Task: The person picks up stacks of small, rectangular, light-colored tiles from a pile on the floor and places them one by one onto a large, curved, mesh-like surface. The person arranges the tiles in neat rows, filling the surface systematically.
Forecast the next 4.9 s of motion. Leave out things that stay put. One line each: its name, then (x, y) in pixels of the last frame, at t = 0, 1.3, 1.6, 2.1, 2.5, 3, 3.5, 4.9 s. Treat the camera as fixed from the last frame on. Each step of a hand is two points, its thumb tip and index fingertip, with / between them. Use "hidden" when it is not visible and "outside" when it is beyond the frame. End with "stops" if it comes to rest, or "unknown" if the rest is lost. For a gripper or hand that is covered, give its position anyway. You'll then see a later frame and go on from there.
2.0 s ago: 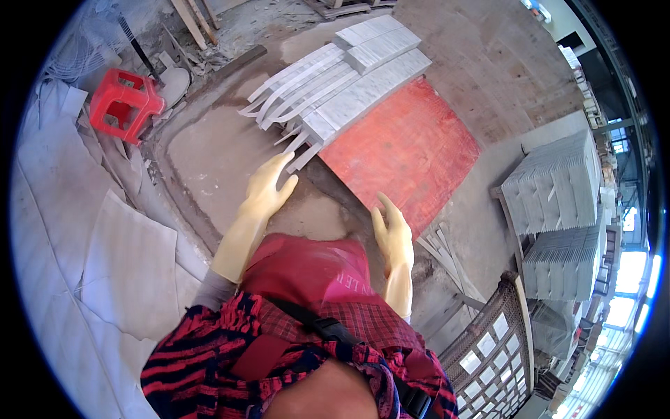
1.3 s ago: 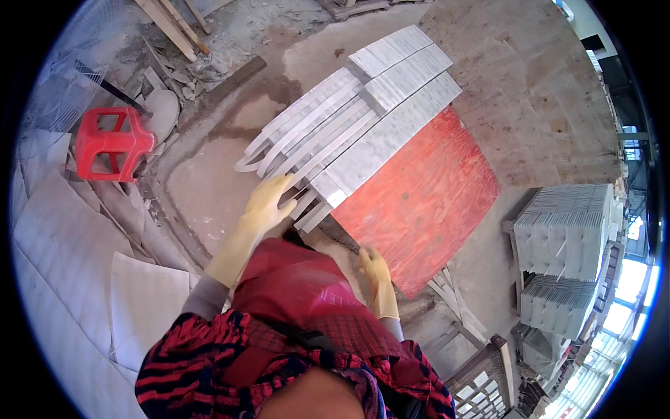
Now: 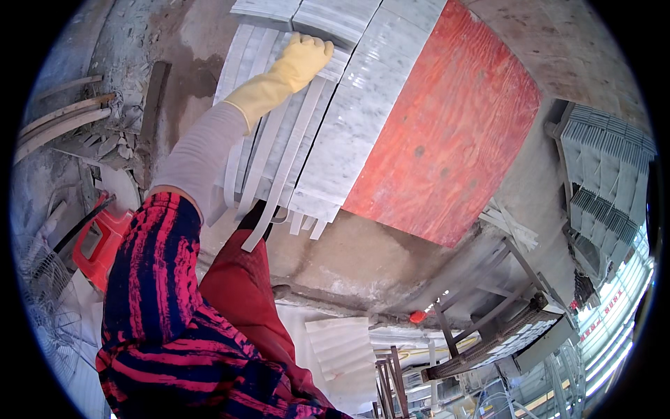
stack of small marble tiles: (314, 50) (365, 373) (400, 407) (442, 395) (488, 377) (498, 371) (494, 379) (496, 379)
white marble tile: hidden hidden hidden hidden (480, 387) (488, 361) (495, 378) (495, 378)
left hand: (307, 66)/(324, 46) (352, 373)/(366, 360) (392, 409)/(405, 388) (442, 397)/(444, 383) (487, 375)/(483, 367) (498, 371)/(497, 359) (495, 378)/(491, 369) (497, 377)/(494, 368)
right hand: (316, 359)/(319, 355) (358, 375)/(358, 359) (398, 400)/(397, 387) (439, 390)/(436, 383) (478, 385)/(476, 380) (488, 362)/(487, 358) (489, 377)/(488, 371) (470, 375)/(466, 371)

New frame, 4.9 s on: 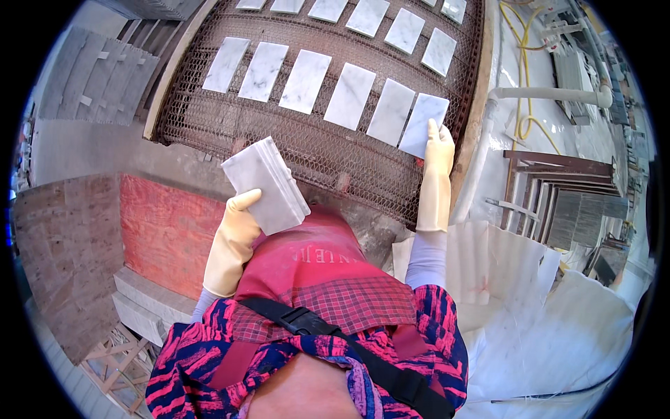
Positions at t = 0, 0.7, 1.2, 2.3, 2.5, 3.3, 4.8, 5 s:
stack of small marble tiles: (266, 184) (254, 186) (255, 169) (310, 149) (306, 147) stops
white marble tile: (226, 65) (226, 65) (226, 65) (255, 54) (258, 50) (248, 49) stops
white marble tile: (263, 71) (263, 71) (263, 71) (263, 71) (263, 71) (295, 58) (286, 54) (286, 54)
white marble tile: (423, 126) (436, 122) stops
white marble tile: hidden hidden hidden (184, 149) (184, 149) (184, 149) (184, 149) (206, 141)
left hand: (255, 192)/(282, 167) (242, 199)/(275, 164) (237, 168)/(272, 155) (259, 76)/(248, 68) (267, 67)/(255, 54) (310, 74)/(308, 55) (274, 105)/(263, 83) (255, 132)/(244, 108)
right hand: (431, 122)/(429, 125) (393, 136)/(395, 127) (261, 175)/(261, 166) (305, 149)/(318, 150) (302, 149)/(315, 150) (304, 148)/(315, 148) (307, 141)/(311, 143) (305, 138)/(310, 138)

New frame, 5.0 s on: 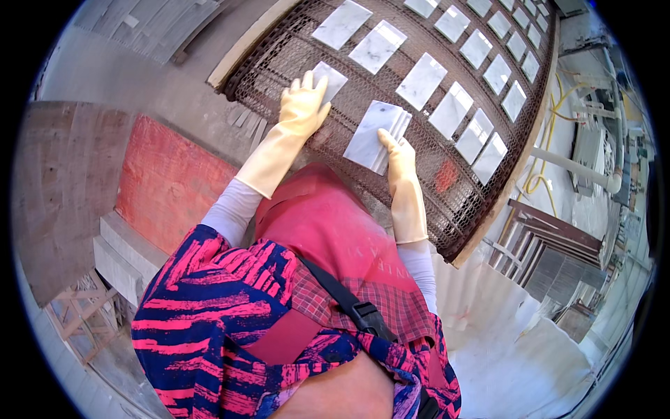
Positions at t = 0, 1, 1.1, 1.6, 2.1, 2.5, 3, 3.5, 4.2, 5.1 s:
stack of small marble tiles: (377, 136) (339, 123) (346, 124) (367, 153) hidden hidden hidden hidden hidden hidden
white marble tile: (421, 81) (421, 81) (421, 81) (421, 81) (421, 81) (421, 81) (432, 73) (417, 63) stops
white marble tile: (450, 110) (450, 110) (450, 110) (450, 110) (450, 110) (450, 110) (450, 110) (450, 110) (459, 101) (446, 88)
white marble tile: (474, 136) (474, 136) (474, 136) (474, 136) (474, 136) (474, 136) (474, 136) (474, 136) (474, 136) (480, 124)
white marble tile: (320, 90) (287, 96) stops
left hand: (326, 105)/(324, 78) (331, 135)/(328, 111) (336, 137)/(332, 112) (338, 139)/(338, 114) (359, 159)/(362, 130) (366, 171)/(376, 146) (321, 180)/(322, 152) (265, 218)/(254, 202) (268, 215)/(261, 198) (271, 213)/(264, 198)
right hand: (379, 130)/(378, 132) (333, 124)/(334, 125) (340, 126)/(341, 127) (369, 146)/(368, 147) (399, 166)/(394, 166) (404, 180)/(410, 174) (405, 71)/(435, 65) (398, 62)/(425, 59) (440, 98)/(465, 99) (462, 117)/(485, 122)

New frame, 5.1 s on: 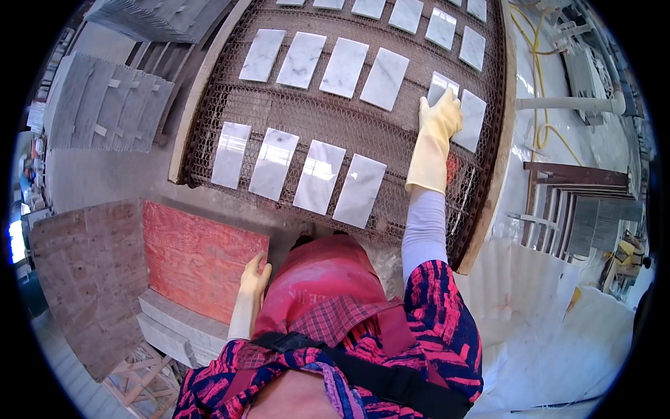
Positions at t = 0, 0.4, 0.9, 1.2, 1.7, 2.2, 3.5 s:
white marble tile: (441, 98) (422, 94) (423, 94) (423, 94) (422, 90) (422, 93) hidden
white marble tile: (469, 120) (469, 120) (462, 109) (460, 111) (458, 114) (458, 114) hidden
left hand: (268, 265)/(260, 252) (272, 259)/(265, 246) (276, 268)/(269, 256) (285, 255)/(277, 238) (286, 261)/(278, 244) (291, 263)/(284, 247) (295, 335)/(285, 328)
right hand: (421, 100)/(449, 94) (406, 95)/(437, 85) (447, 112)/(468, 110) (439, 113)/(463, 104) (403, 102)/(432, 87) (413, 107)/(435, 92) (271, 278)/(258, 269)

